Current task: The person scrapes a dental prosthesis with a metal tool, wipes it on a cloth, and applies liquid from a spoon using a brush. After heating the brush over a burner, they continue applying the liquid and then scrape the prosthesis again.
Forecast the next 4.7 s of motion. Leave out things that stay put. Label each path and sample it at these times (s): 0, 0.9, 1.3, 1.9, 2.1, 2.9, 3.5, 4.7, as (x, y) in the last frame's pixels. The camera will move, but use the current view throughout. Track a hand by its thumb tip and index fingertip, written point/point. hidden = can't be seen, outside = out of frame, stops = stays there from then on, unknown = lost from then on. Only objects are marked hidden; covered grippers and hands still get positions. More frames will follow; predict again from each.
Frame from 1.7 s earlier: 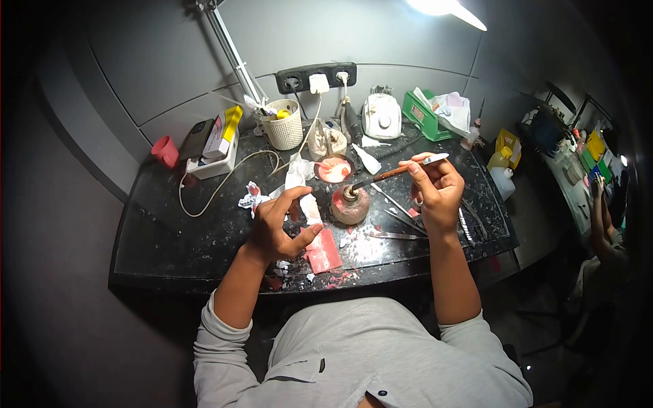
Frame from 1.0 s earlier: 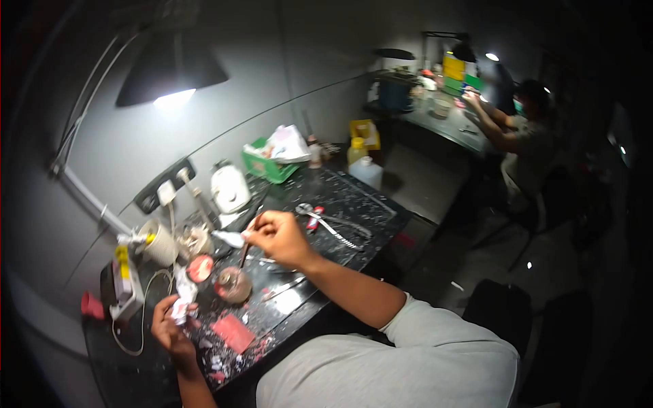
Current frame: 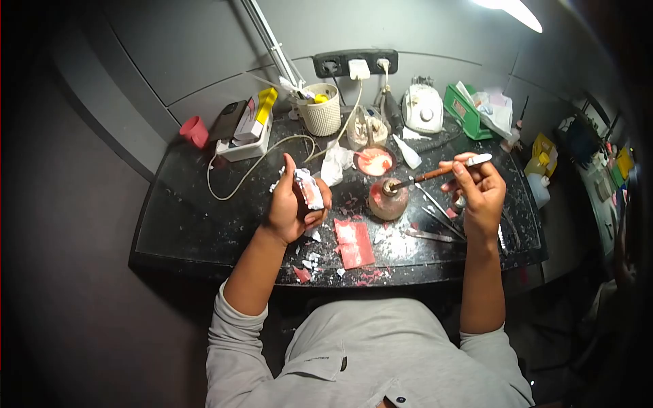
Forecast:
white plaster dental model with pink wax: (308, 190) (308, 173) (307, 173) (326, 198) (327, 200) (340, 215) (340, 215) (314, 185)
wooden-handled wax knife: (437, 172) (445, 166) (444, 168) (444, 170) (446, 167) (400, 196) (406, 194) (434, 189)
left hand: (282, 150)/(322, 202) (269, 153)/(328, 171) (270, 151)/(324, 173) (313, 161)/(326, 201) (316, 162)/(329, 201) (336, 176)/(338, 226) (339, 177)/(342, 228) (296, 155)/(326, 160)
right hand: (457, 161)/(457, 156) (465, 159)/(463, 152) (464, 159)/(462, 153) (462, 161)/(462, 154) (465, 161)/(465, 154) (419, 189)/(417, 176) (428, 188)/(427, 174) (439, 172)/(439, 172)

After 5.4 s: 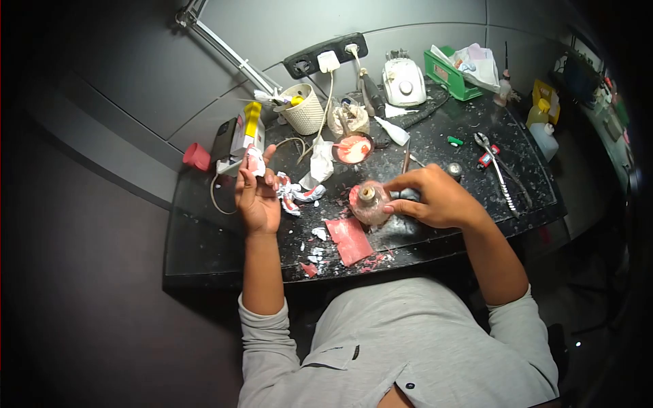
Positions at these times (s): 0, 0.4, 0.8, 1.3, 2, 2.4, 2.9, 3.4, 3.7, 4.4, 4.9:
white plaster dental model with pink wax: (255, 161) (265, 167) (298, 194) (326, 191) (344, 194) (346, 196) (310, 207) (315, 210) (321, 209) (321, 210) (336, 201)
left hand: (238, 166)/(251, 143) (261, 175)/(262, 147) (302, 209)/(292, 173) (333, 208)/(312, 171) (356, 216)/(336, 176) (357, 218)/(337, 177) (288, 206)/(311, 199) (305, 204)/(309, 190) (333, 212)/(309, 183) (320, 213)/(312, 204) (339, 207)/(329, 194)
right hand: (390, 206)/(391, 184) (400, 204)/(406, 188) (416, 187)/(427, 182) (432, 183)/(441, 179) (432, 189)/(440, 185) stops

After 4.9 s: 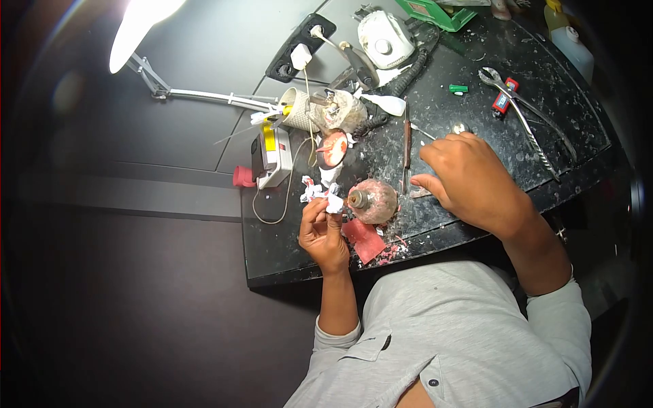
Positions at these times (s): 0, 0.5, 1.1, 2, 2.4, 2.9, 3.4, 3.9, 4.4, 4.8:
white plaster dental model with pink wax: (333, 204) (337, 203) (299, 205) (336, 200) (296, 210) (305, 215) (321, 291) (320, 284) (320, 274) (316, 293)
left hand: (338, 209)/(324, 200) (340, 207)/(326, 199) (301, 216)/(302, 208) (334, 208)/(326, 198) (297, 222)/(300, 212) (296, 232)/(305, 220) (292, 311)/(320, 293) (303, 304)/(325, 283) (310, 291)/(311, 242) (302, 309)/(310, 259)
right hand: (419, 177)/(434, 167) (418, 180)/(437, 170) (418, 178)/(434, 167) (419, 178)/(434, 167) (418, 179)/(434, 168) (422, 181)/(436, 169) (411, 175)/(424, 159) (409, 173)/(419, 156) (466, 191)/(459, 184) (464, 184)/(453, 179)

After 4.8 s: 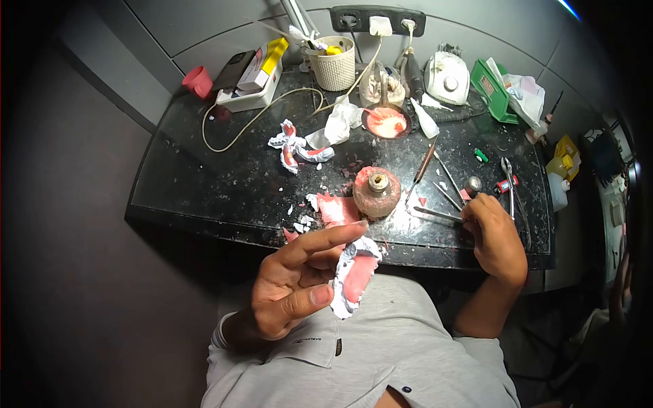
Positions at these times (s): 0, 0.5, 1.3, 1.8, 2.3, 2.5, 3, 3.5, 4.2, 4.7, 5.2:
white plaster dental model with pink wax: (354, 276) (349, 267) (346, 256) (343, 261) (343, 263) (343, 262) (344, 261) (345, 261) (348, 256) stops
flat steel carving tool: (441, 214) (507, 200) (450, 265) (402, 292) (398, 296) (398, 296) (400, 294) (401, 290) stops
left hand: (322, 296)/(349, 227) (321, 318)/(343, 212) (312, 229)/(371, 227) (293, 215)/(372, 249) (291, 216)/(370, 248) (291, 215)/(369, 250) (297, 213)/(372, 250) (298, 216)/(367, 248) (302, 210)/(375, 240) stops
right hand: (470, 224)/(468, 216) (479, 209)/(485, 200) (420, 258)/(422, 247) (373, 283)/(371, 271) (368, 292)/(365, 277) (366, 293)/(364, 279) (367, 289)/(365, 275) (375, 275)/(369, 269) (371, 275)/(373, 265) stops

